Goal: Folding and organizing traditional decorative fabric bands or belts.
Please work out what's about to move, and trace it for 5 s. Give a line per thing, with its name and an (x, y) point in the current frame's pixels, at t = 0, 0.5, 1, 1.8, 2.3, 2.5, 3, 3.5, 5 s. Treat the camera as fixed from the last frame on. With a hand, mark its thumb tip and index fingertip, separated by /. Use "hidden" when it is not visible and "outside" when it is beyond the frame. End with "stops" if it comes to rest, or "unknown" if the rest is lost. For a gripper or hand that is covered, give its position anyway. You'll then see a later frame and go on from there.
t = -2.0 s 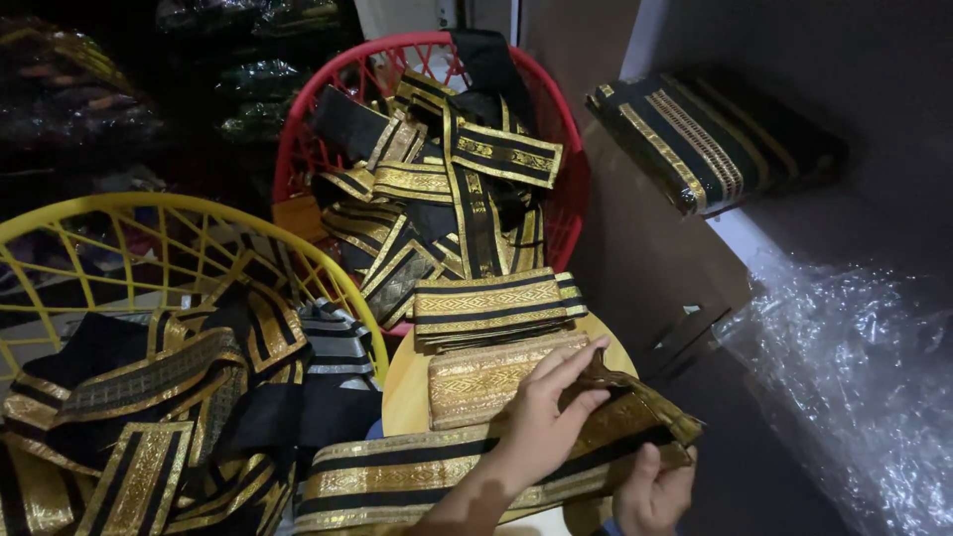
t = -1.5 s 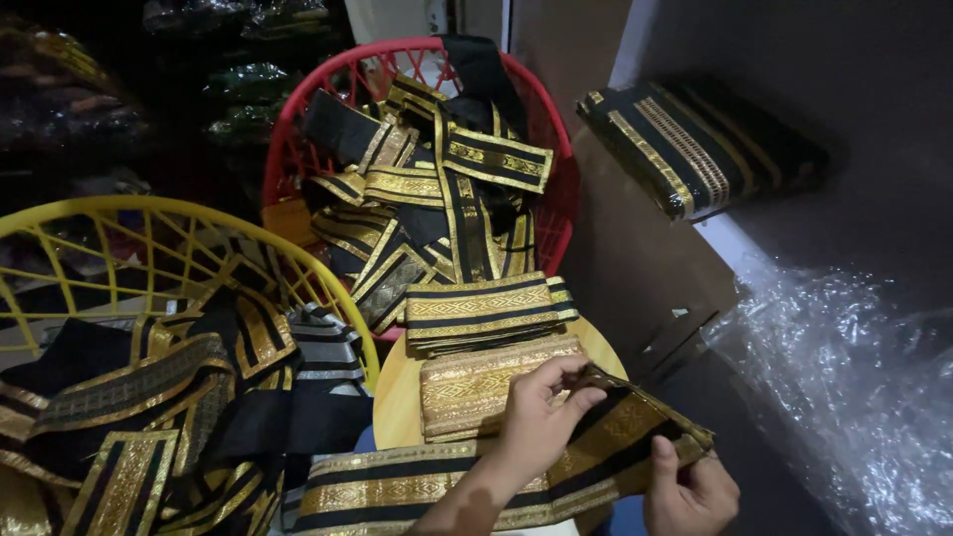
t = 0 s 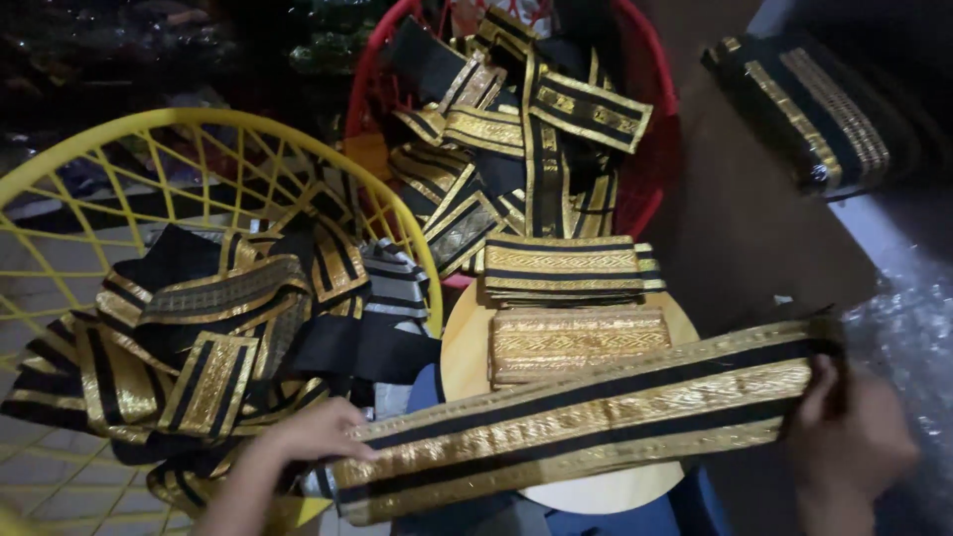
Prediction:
black and gold striped fabric belt: (581, 421) (527, 454) (505, 425) (438, 450) (508, 448) (551, 444) (564, 437) (567, 439) (573, 454)
left hand: (372, 459)/(360, 454) (293, 460)/(285, 446) (252, 381)/(258, 363) (246, 450)/(279, 431) (386, 512)/(407, 412) (488, 515)/(499, 426) (597, 488)/(605, 431) (580, 529)/(597, 434) (504, 420)/(491, 406)
right hand: (827, 368)/(842, 373) (784, 414)/(797, 417) (796, 421)/(818, 419) (530, 467)/(530, 431) (504, 503)/(496, 438) (529, 495)/(514, 441) (542, 485)/(545, 435) (625, 519)/(637, 481) (650, 429)/(673, 409)

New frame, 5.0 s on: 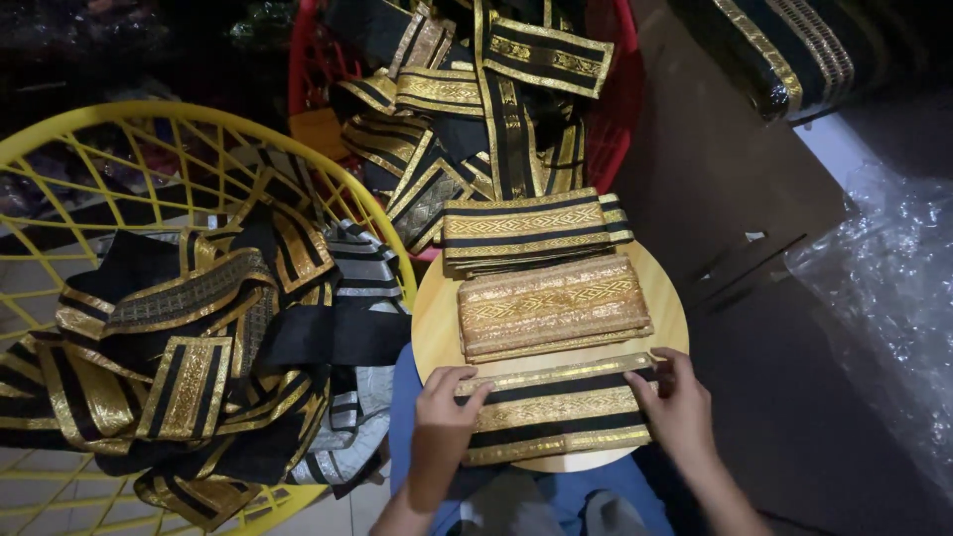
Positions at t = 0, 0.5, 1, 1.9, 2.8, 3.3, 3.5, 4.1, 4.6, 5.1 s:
black and gold striped fabric belt: (557, 409) (559, 409) (558, 410) (576, 415) (527, 220) (527, 223) (529, 225) (530, 222) (532, 212) (532, 212)
left hand: (485, 385)/(471, 372) (550, 442)/(533, 387) (512, 435)/(472, 384) (493, 426)/(461, 370) (456, 222)/(435, 193) (455, 221)/(447, 192) (460, 220)/(442, 185) (452, 224)/(432, 195) (509, 316)/(479, 256) (496, 369)/(468, 309)
right hand: (632, 377)/(654, 356) (559, 434)/(562, 384) (614, 420)/(642, 373) (650, 411)/(656, 390) (595, 195)/(607, 176) (594, 201)/(584, 200) (596, 203)/(588, 205) (613, 197)/(623, 176) (555, 302)/(570, 249) (508, 366)/(505, 309)

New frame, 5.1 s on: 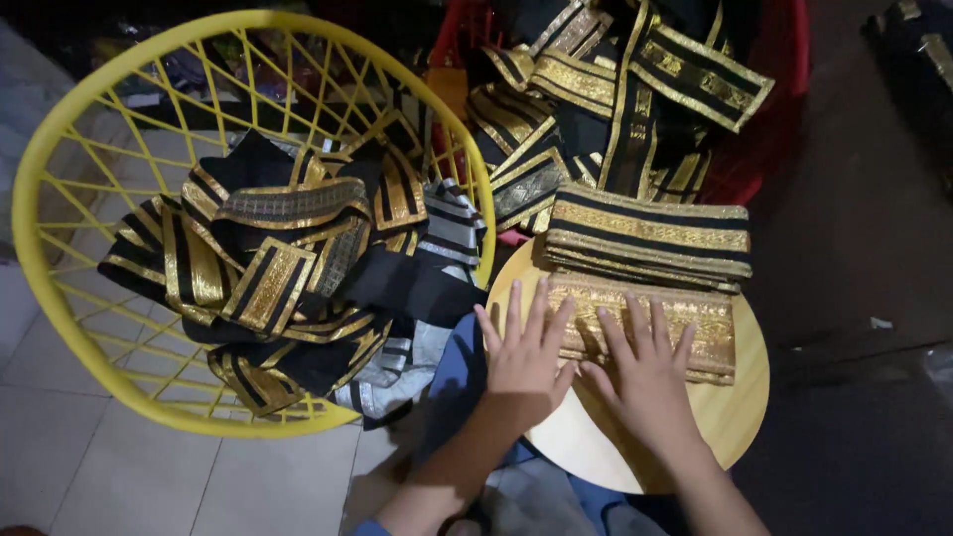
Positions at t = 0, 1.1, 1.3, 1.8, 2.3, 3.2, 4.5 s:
gold patterned belt with black backing: (410, 287) (410, 287) (410, 287) (410, 287) (411, 276) (370, 173) (320, 144)
left hand: (575, 364)/(568, 296) (382, 367)/(337, 322) (365, 354)/(319, 312) (353, 314)/(338, 289) (371, 304)/(372, 285) (313, 246)/(301, 221) (147, 65)/(107, 53)
right hand: (585, 365)/(603, 309) (418, 366)/(382, 313) (415, 346)/(379, 297) (395, 327)/(375, 265) (390, 303)/(381, 272) (357, 191)/(346, 171) (377, 169)/(362, 150)

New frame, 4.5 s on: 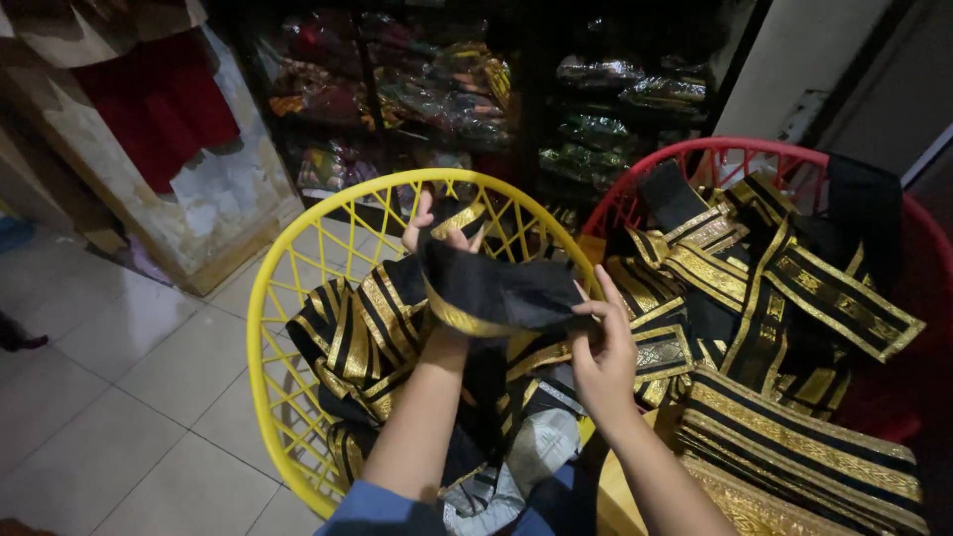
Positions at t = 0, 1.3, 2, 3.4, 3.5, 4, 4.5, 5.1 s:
gold patterned belt with black backing: (503, 290) (822, 481) outside outside outside (650, 492) outside outside
left hand: (463, 229)/(433, 215) (555, 399)/(559, 398) (512, 478)/(518, 470) outside/(895, 482) (785, 517)/(812, 463) (554, 424)/(566, 412) (546, 456)/(530, 443) (452, 435)/(452, 453)
right hand: (579, 329)/(577, 312) outside outside outside outside outside outside outside

